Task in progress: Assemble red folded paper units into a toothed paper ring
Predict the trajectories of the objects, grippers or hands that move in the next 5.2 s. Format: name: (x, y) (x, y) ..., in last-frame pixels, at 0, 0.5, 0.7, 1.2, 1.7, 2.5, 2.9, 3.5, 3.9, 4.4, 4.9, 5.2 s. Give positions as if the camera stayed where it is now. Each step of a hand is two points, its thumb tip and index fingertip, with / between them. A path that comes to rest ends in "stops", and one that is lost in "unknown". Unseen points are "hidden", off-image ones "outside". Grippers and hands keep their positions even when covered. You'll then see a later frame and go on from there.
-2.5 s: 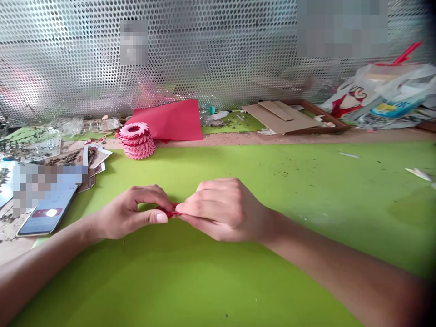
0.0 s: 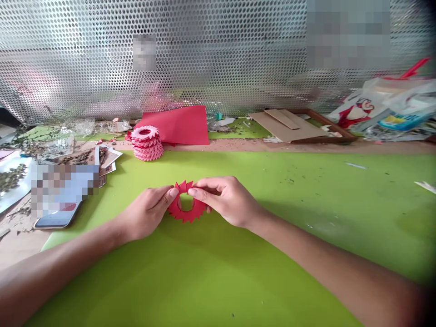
red toothed paper ring: (187, 202) (183, 197) (184, 198) (185, 201) (182, 203) (186, 195) (184, 198) (183, 182) (180, 180) (186, 197) (189, 198) (190, 192)
left hand: (179, 189)/(164, 207) (178, 190)/(176, 173) (177, 191)/(178, 183) (177, 192)/(179, 185) (176, 194)/(186, 183) (184, 182)/(179, 182) (183, 184)/(177, 185) (173, 172)/(164, 175) (170, 170)/(162, 170) (178, 178)/(173, 182) (176, 182)/(175, 179) (172, 176)/(177, 174)
right hand: (188, 191)/(191, 201) (186, 191)/(187, 197) (186, 189)/(189, 201) (185, 189)/(190, 202) (182, 196)/(193, 207) (189, 187)/(191, 193) (188, 189)/(191, 194) (190, 182)/(189, 180) (186, 183)/(188, 181) (187, 183)/(185, 182) (187, 181)/(184, 188) (190, 177)/(186, 182)

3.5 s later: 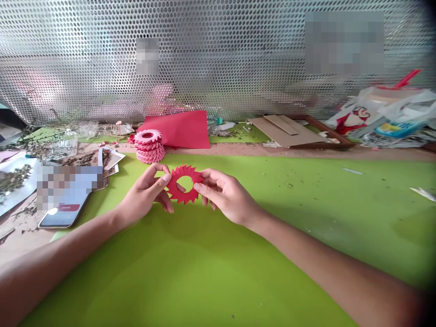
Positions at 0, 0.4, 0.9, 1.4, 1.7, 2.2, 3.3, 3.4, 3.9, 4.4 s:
red toothed paper ring: (185, 184) (182, 183) (187, 199) (190, 200) (191, 195) (178, 197) (182, 216) (182, 218) (182, 222) (183, 224)
left hand: (175, 175)/(166, 177) (172, 172)/(164, 172) (180, 181)/(174, 185) (178, 185)/(177, 182) (174, 179)/(179, 177) (176, 180)/(177, 177) (183, 191)/(180, 200) (184, 192)/(181, 199) (183, 198)/(179, 205) (183, 199)/(178, 206)
right hand: (191, 185)/(190, 183) (187, 186)/(189, 184) (189, 186)/(186, 185) (189, 184)/(185, 190) (192, 180)/(188, 184) (191, 186)/(189, 196) (186, 195)/(194, 208) (186, 196)/(194, 209) (185, 201)/(188, 211) (184, 202)/(186, 211)

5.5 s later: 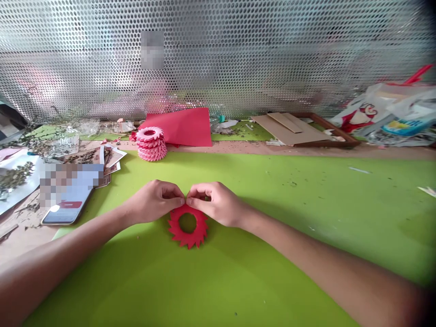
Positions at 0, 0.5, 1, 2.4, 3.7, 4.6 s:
red toothed paper ring: (187, 224) (188, 223) (188, 222) (181, 218) (184, 219) (186, 216)

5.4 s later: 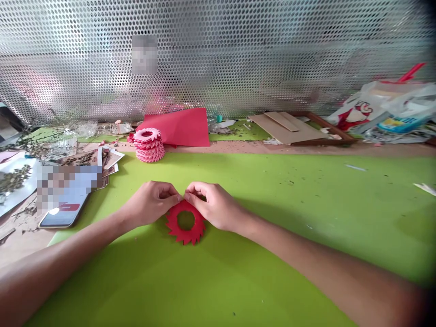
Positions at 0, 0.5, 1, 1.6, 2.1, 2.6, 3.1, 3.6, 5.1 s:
red toothed paper ring: (186, 221) (192, 199) (194, 200) (192, 192) (186, 202) (187, 205) (187, 210) (187, 210) (191, 199)
left hand: (182, 197)/(176, 207) (182, 188)/(182, 185) (184, 191)/(182, 184) (181, 180)/(181, 181) (182, 193)/(171, 204) (184, 186)/(178, 195) (184, 192)/(179, 200) (183, 186)/(180, 196) (184, 187)/(180, 200)
right hand: (184, 195)/(187, 204) (196, 177)/(197, 186) (196, 175)/(197, 185) (197, 175)/(198, 178) (190, 182)/(187, 187) (188, 187)/(186, 192) (187, 190)/(188, 198) (188, 190)/(188, 196) (191, 181)/(190, 187)

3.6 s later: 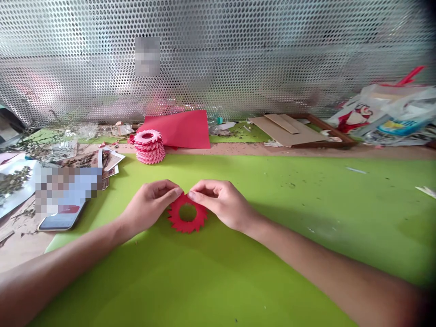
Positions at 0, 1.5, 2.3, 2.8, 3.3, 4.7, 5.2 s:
red toothed paper ring: (187, 213) (192, 202) (190, 212) (186, 192) (186, 199) (192, 208) (193, 209)
left hand: (183, 189)/(181, 198) (185, 190)/(181, 202) (184, 198)/(179, 212) (180, 184)/(177, 187) (180, 204)/(181, 190) (182, 211)/(187, 206) (179, 212)/(187, 206)
right hand: (189, 192)/(189, 198) (192, 184)/(190, 190) (187, 191)/(185, 197) (195, 207)/(184, 187) (196, 203)/(189, 200) (192, 213)/(182, 210) (196, 209)/(183, 207)

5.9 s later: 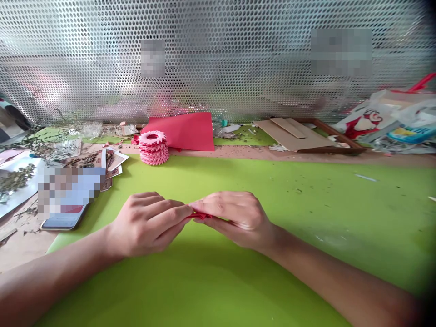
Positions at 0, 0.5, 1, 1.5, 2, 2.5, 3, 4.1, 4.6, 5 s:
red toothed paper ring: (198, 215) (191, 205) (192, 214) (192, 210) (190, 210) (189, 216) (191, 213) (189, 203) stops
left hand: (184, 216)/(192, 211) (183, 202)/(191, 186) (186, 200)/(192, 194) (187, 193)/(185, 191) (188, 191)/(183, 203) (189, 196)/(185, 207) (191, 192)/(185, 204) (184, 202)/(184, 199) (184, 203)/(185, 204) (185, 204)/(187, 203)
right hand: (200, 217)/(188, 213) (199, 201)/(194, 200) (197, 200)/(194, 205) (196, 197)/(193, 200) (195, 191)/(191, 192) (189, 199)/(187, 201) (193, 190)/(189, 190) (201, 208)/(193, 206) (197, 210)/(190, 208) (194, 209)/(191, 206)

